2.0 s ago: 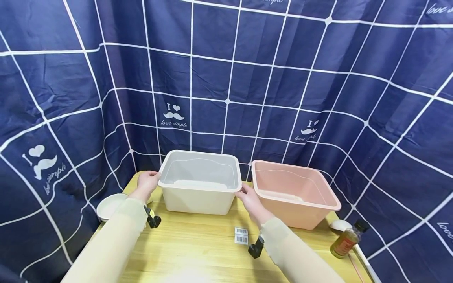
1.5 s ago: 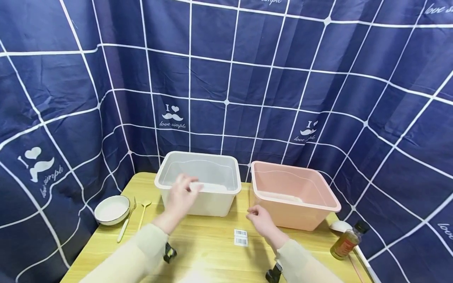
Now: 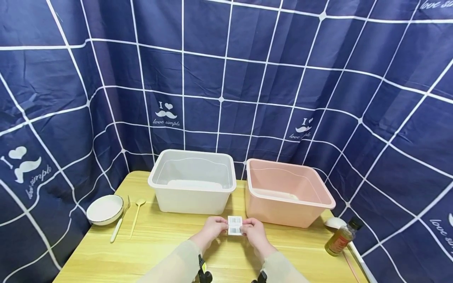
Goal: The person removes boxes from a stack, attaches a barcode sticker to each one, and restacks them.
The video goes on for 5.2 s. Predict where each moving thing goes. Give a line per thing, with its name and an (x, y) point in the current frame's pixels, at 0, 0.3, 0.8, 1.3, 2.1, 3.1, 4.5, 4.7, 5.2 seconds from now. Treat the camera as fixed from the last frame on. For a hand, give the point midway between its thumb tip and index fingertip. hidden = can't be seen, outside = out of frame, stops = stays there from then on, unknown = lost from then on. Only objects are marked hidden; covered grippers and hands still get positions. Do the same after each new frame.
white barcode sticker: (235, 221) (234, 221) (232, 221) (231, 227) hidden hidden (249, 229) (248, 230) (245, 227)
white barcode sticker: (235, 230) (234, 231) (231, 232) (231, 236) (232, 237) (231, 239) (235, 244) stops
light blue sticker backing sheet: (235, 226) (234, 226) (231, 227) (231, 232) (232, 236) (231, 237) (235, 237) stops
left hand: (235, 229) (234, 229) (235, 230) (237, 231) (237, 234) (237, 235) (234, 240) (233, 239) (247, 228)
right hand: (247, 229) (247, 228) (242, 227) (238, 230) (237, 232) (239, 233) (262, 230) (261, 230) (256, 227)

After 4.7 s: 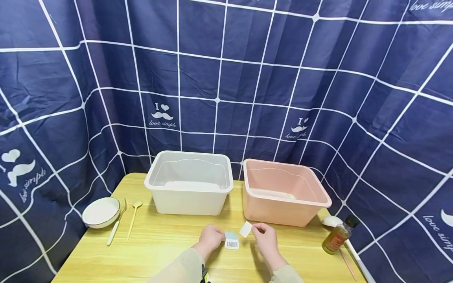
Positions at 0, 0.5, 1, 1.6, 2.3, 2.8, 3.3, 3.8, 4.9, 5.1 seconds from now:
white barcode sticker: (246, 230) (243, 227) (244, 228) (246, 230) (262, 228) (278, 220) (282, 214) (286, 212) stops
left hand: (230, 239) (244, 228) (245, 227) (247, 232) (266, 231) (280, 222) (284, 217) (288, 217) stops
right hand: (258, 229) (253, 226) (248, 232) (259, 230) (276, 234) (289, 229) (292, 223) stops

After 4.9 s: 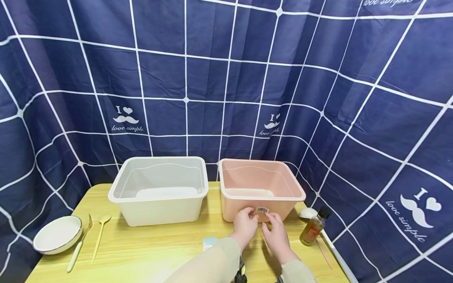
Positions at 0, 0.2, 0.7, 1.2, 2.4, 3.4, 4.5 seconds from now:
light blue sticker backing sheet: (210, 243) (210, 243) (210, 243) (210, 243) (210, 243) (212, 252) (214, 247)
left hand: (264, 215) (265, 215) (266, 216) (266, 218) (210, 232) (212, 245) (216, 239)
right hand: (271, 219) (271, 219) (272, 218) (273, 216) (238, 246) (226, 248) (226, 244)

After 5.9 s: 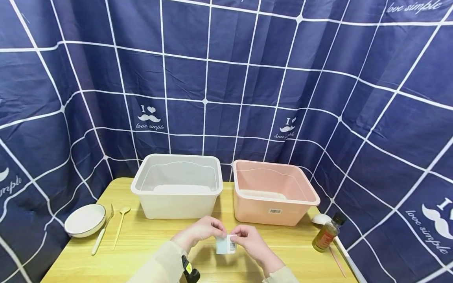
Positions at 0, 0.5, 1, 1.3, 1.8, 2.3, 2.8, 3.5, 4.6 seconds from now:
white barcode sticker: (232, 244) (230, 235) (227, 235) (228, 233) (234, 228) (238, 229) (238, 231) (232, 231) (192, 230)
light blue sticker backing sheet: (226, 244) (225, 241) (223, 243) (224, 240) (225, 235) (224, 239) (220, 248) stops
left hand: (232, 238) (232, 235) (233, 237) (231, 236) (226, 235) (224, 244) (217, 249) (235, 238) (192, 230)
right hand: (236, 239) (237, 236) (233, 238) (237, 237) (246, 233) (252, 232) (251, 233) (243, 235) (207, 231)

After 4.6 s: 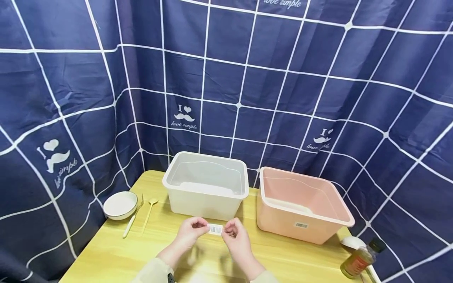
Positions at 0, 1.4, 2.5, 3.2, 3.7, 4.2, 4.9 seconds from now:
white barcode sticker: (215, 230) (203, 207) stops
left hand: (215, 229) (202, 207) (202, 205) (208, 209) (209, 210) (199, 212) (170, 185)
right hand: (230, 233) (210, 218) (210, 214) (210, 215) (211, 214) (221, 219) (250, 197)

